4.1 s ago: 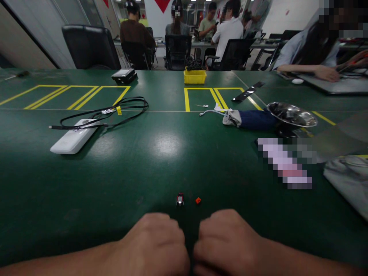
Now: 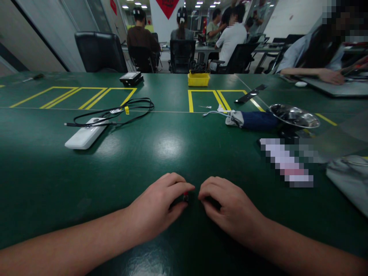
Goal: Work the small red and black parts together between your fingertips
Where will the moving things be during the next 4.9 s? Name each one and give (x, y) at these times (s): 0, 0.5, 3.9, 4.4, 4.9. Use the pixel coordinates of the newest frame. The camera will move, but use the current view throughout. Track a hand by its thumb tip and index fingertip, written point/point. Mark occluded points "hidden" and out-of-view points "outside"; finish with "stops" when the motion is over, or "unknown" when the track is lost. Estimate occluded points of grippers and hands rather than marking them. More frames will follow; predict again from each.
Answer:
left hand: (182, 202)/(196, 192) (178, 201)/(186, 201) unknown
right hand: (208, 200)/(202, 203) (210, 199)/(196, 193) unknown

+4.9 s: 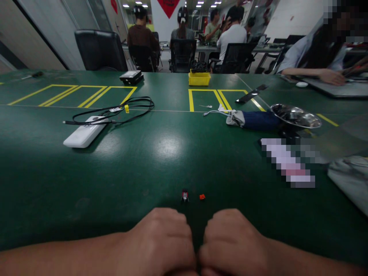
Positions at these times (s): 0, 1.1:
left hand: (200, 275)/outside (182, 200)/(192, 198)
right hand: (205, 268)/(207, 271) (206, 202)/(196, 201)

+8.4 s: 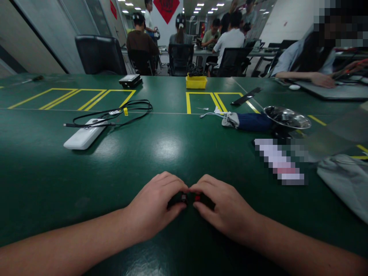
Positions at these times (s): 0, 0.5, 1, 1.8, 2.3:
small red and black part with silver tip: (184, 198) (184, 198) (184, 198) (189, 193) hidden
right hand: (199, 203)/(191, 195) outside outside (203, 201)/(197, 200) (201, 200)/(194, 198)

